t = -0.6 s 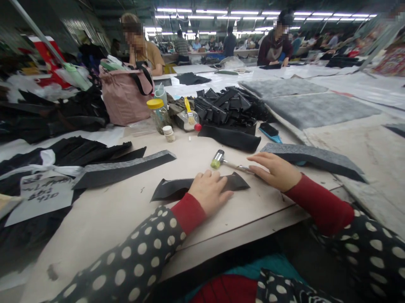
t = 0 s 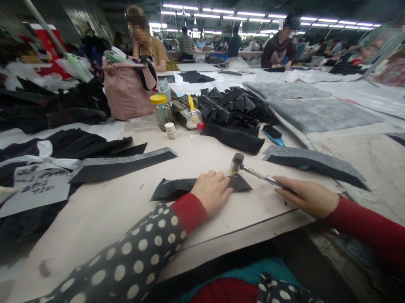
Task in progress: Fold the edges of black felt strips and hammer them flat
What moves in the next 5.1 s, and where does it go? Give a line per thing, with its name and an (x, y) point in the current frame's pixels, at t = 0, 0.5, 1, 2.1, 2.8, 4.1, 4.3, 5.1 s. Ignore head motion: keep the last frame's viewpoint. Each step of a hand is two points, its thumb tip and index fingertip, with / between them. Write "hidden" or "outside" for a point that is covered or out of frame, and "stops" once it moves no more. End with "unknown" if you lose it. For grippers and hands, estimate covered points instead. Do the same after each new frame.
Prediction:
small mallet with yellow-tipped head: (263, 177) (256, 183) (253, 157) (227, 187) (217, 188) (197, 158) (186, 180) (200, 167)
black felt strip: (199, 186) (200, 186) (199, 185) (201, 189) (202, 188) (197, 189) (190, 189) (197, 189)
left hand: (233, 190)/(229, 182) (224, 199)/(227, 188) (222, 205)/(222, 192) (194, 195)/(197, 189) (187, 196)/(194, 191) (185, 205)/(189, 202) stops
right hand: (278, 189)/(270, 181) (274, 196)/(261, 181) (270, 191)/(259, 171) (251, 190)/(239, 172) (238, 192)/(228, 175) (213, 186)/(205, 170) (208, 191)/(201, 177) (217, 177)/(211, 167)

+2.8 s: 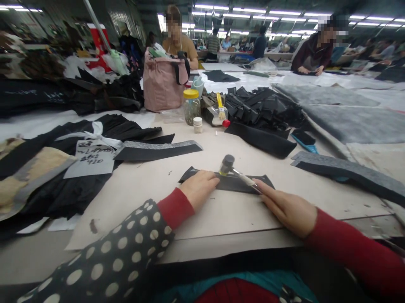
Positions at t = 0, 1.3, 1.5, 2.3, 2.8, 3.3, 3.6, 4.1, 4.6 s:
small mallet with yellow-tipped head: (249, 181) (237, 149) (223, 170) (234, 158) (250, 152) (255, 155) stops
black felt strip: (227, 181) (222, 181) (216, 180) (222, 181) (227, 182) (232, 179) (242, 169) (240, 166) (240, 166)
left hand: (212, 186)/(218, 183) (210, 194)/(212, 192) (210, 195)/(212, 193) (209, 194)/(212, 192) (207, 185)/(211, 182) (219, 176)/(220, 168) (237, 160)/(233, 164) (224, 158)/(224, 162) (221, 159)/(230, 158)
right hand: (269, 189)/(257, 172) (244, 179)/(234, 164) (237, 183)/(228, 170) (246, 171)/(238, 162) (260, 157)/(255, 155) (253, 173)/(246, 166) (260, 165)/(254, 160) (262, 164)/(255, 161) (262, 164)/(257, 166)

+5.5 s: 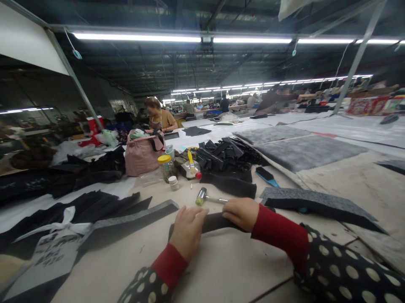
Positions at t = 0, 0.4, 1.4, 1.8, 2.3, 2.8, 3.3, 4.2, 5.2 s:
black felt strip: (214, 221) (223, 164) (210, 153) hidden hidden hidden hidden hidden hidden
bunch of black felt strips: hidden hidden hidden hidden (208, 166) (202, 154) (177, 238) stops
black felt strip: hidden hidden hidden hidden hidden hidden hidden (172, 293) outside
left hand: (200, 221)/(209, 212) (221, 249)/(232, 241) (228, 252)/(230, 245) (229, 252)/(231, 244) unknown
right hand: (224, 212)/(225, 214) (231, 158)/(230, 161) (212, 148)/(214, 144) (201, 157)/(206, 152) (201, 159)/(202, 153) (208, 153)/(203, 149) (191, 214)/(186, 202) (200, 275)/(193, 270) (245, 212)/(247, 203)

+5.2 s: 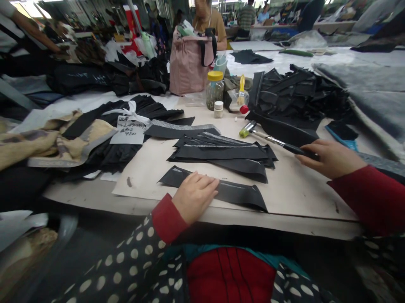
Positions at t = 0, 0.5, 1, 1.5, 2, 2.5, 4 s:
small mallet with yellow-tipped head: (278, 142) (275, 196) (288, 173) (243, 192) (238, 165) (224, 183) (281, 186)
left hand: (217, 192)/(221, 183) (214, 192)/(220, 183) (211, 194)/(216, 185) (208, 196)/(212, 189) (205, 198)/(209, 191) stops
right hand: (297, 156)/(301, 150) (316, 232)/(298, 204) (304, 224)/(288, 192) (279, 216)/(262, 194) (263, 202)/(248, 178) (251, 196)/(239, 179) (312, 226)/(292, 199)

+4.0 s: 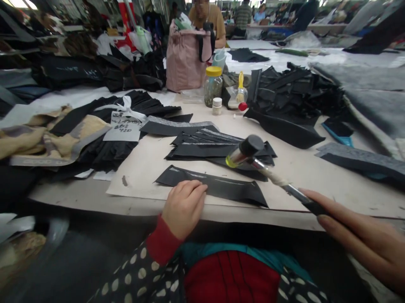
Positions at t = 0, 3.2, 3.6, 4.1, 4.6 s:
small mallet with yellow-tipped head: (282, 183) (288, 188) (257, 194) (237, 175) (235, 160)
black felt strip: (212, 185) (224, 179) stops
left hand: (204, 195)/(208, 187) (216, 194)/(220, 183) (214, 194)/(214, 188) stops
right hand: (313, 222)/(292, 196) (312, 226)/(294, 199) (299, 221)/(284, 194) (276, 203)/(258, 181) (261, 187)/(247, 168)

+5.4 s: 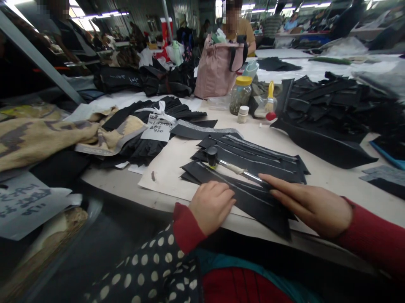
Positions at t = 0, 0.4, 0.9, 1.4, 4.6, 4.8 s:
small mallet with yellow-tipped head: (244, 173) (285, 182) (314, 225) (386, 228) outside outside
left hand: (236, 200)/(236, 195) (235, 199)/(236, 193) (235, 199)/(236, 193) (244, 190)/(250, 181) (285, 191)/(293, 168) (267, 172)/(274, 168)
right hand: (280, 195)/(263, 176) (329, 230)/(304, 198) (381, 276)/(349, 239) outside outside outside

